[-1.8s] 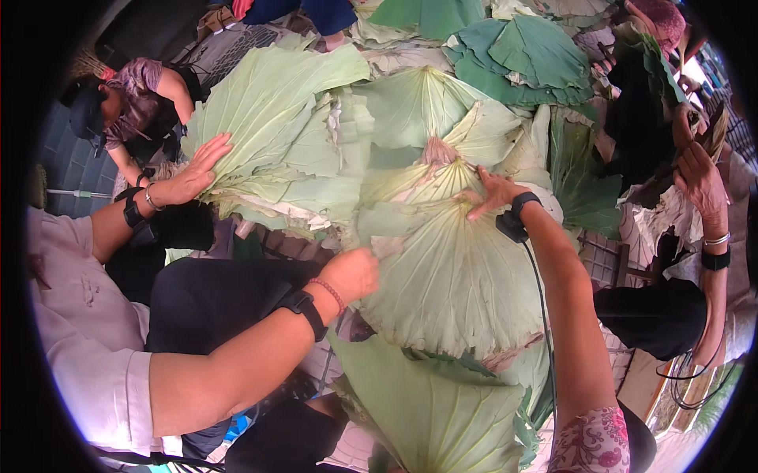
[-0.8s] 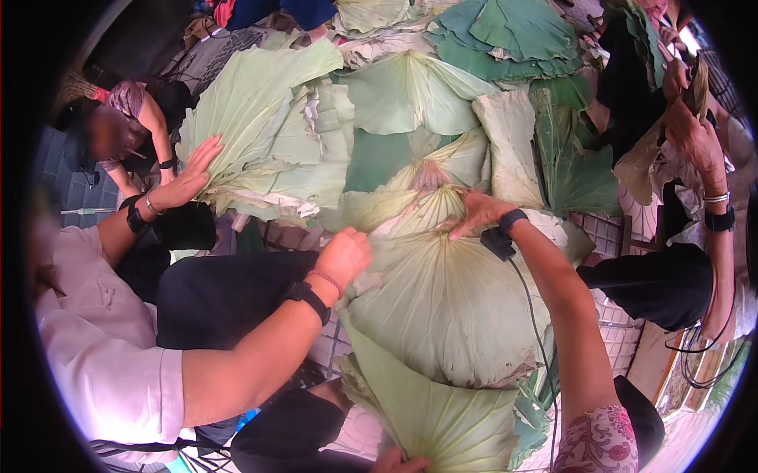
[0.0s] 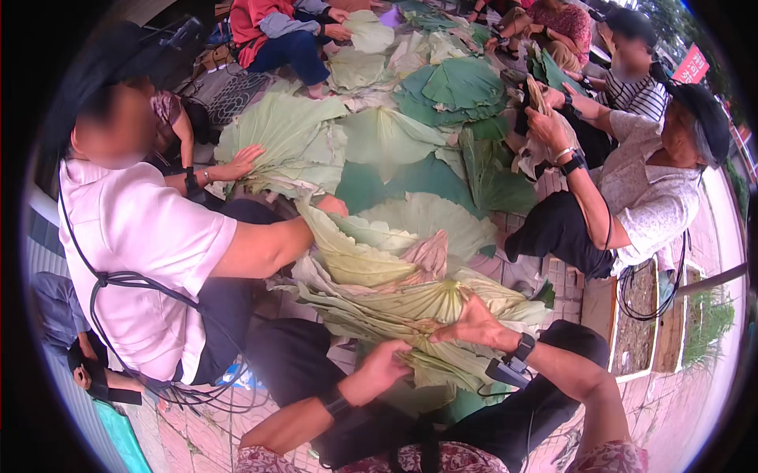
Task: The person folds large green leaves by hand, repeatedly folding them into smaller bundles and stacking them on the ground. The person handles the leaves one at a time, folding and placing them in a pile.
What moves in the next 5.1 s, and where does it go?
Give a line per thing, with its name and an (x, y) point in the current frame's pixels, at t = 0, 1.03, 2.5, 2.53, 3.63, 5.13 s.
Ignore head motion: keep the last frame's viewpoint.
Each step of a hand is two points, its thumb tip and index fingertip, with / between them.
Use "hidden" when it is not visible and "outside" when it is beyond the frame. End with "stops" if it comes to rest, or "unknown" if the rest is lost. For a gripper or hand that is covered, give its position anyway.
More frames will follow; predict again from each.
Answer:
bundle of pale green lotus leaves: (409, 302) (421, 325) (411, 334) stops
pale fan-shaped lotus leaf: (436, 221) (436, 221) (436, 221) (436, 221) (448, 228) (457, 308)
dried brown lotus leaf: (428, 254) (465, 305) (436, 310) stops
left hand: (405, 357)/(409, 348) (440, 329)/(440, 335) (422, 307)/(414, 308) (408, 341)/(396, 332) (351, 418)/(308, 382) (343, 407)/(328, 383)
right hand: (434, 335)/(430, 299) (462, 317)/(462, 300) (486, 185)/(491, 177) (483, 218)/(490, 210) (440, 233)/(445, 230) (410, 365)/(416, 356)

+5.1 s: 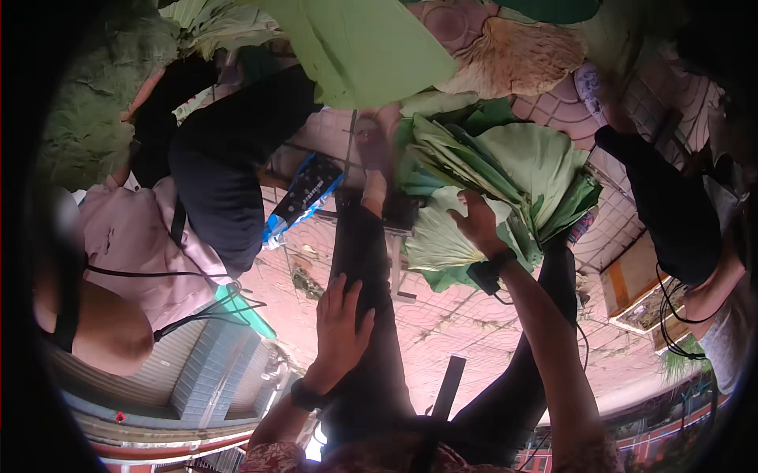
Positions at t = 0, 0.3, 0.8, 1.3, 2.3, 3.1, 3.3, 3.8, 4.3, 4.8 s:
small black folding stool: (400, 225) (392, 217) (388, 315) (381, 322) (408, 319) (389, 311) (386, 310) (410, 314) hidden hidden
left hand: (371, 313)/(357, 283) (349, 300)/(339, 278) (348, 294)/(340, 274) (343, 302)/(337, 281) (396, 329)/(394, 309) (339, 298)/(333, 272) (334, 291)/(325, 266) (294, 246)/(289, 225) (302, 274)/(288, 260) (366, 326)/(359, 312)
right hand: (459, 211)/(468, 199) (397, 236)/(395, 227) (397, 356)/(391, 345) (390, 333)/(399, 324) (402, 336)/(411, 326) (417, 337)/(425, 314) (417, 333)/(421, 316) (440, 333)/(441, 326) (443, 318)/(441, 312) (516, 282)/(530, 278)

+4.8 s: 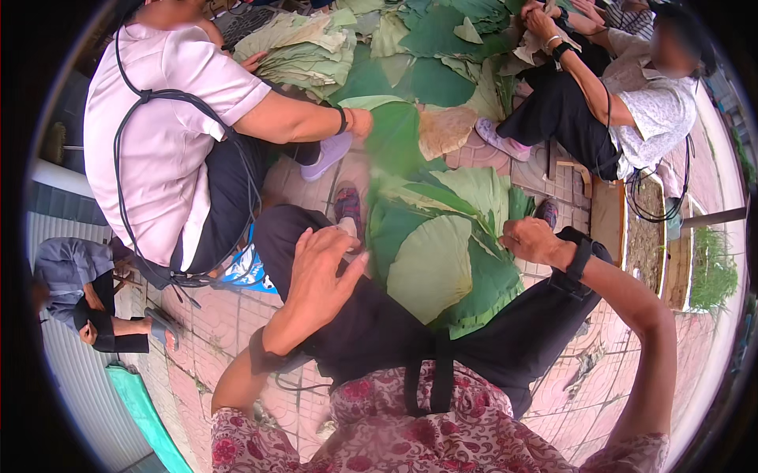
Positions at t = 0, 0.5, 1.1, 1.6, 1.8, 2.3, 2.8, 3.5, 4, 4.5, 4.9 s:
bundle of pale green lotus leaves: (432, 199) (432, 199) (432, 199) (436, 193) (426, 179) (425, 246) (432, 240) (429, 248) stops
pale lotus leaf with brown spots: hidden hidden hidden hidden hidden (424, 220) (441, 149) (433, 129) stops
left hand: (363, 259)/(355, 241) (433, 240)/(425, 234) (433, 244)/(426, 236) (434, 248)/(427, 240) (444, 249)/(445, 231) (397, 313)/(400, 299) (416, 287)/(416, 273) (381, 268)/(389, 243) (389, 260)/(395, 243) (436, 238)/(432, 228) (430, 230)/(426, 230)
right hand: (501, 242)/(511, 241) (486, 229)/(488, 227) (474, 252)/(487, 225) (481, 224)/(489, 199) (490, 229)/(483, 201) (450, 279)/(448, 262) (500, 127)/(507, 127) (440, 172)/(438, 158) (471, 216)/(474, 213) (423, 293)/(416, 270) (414, 300)/(401, 289)

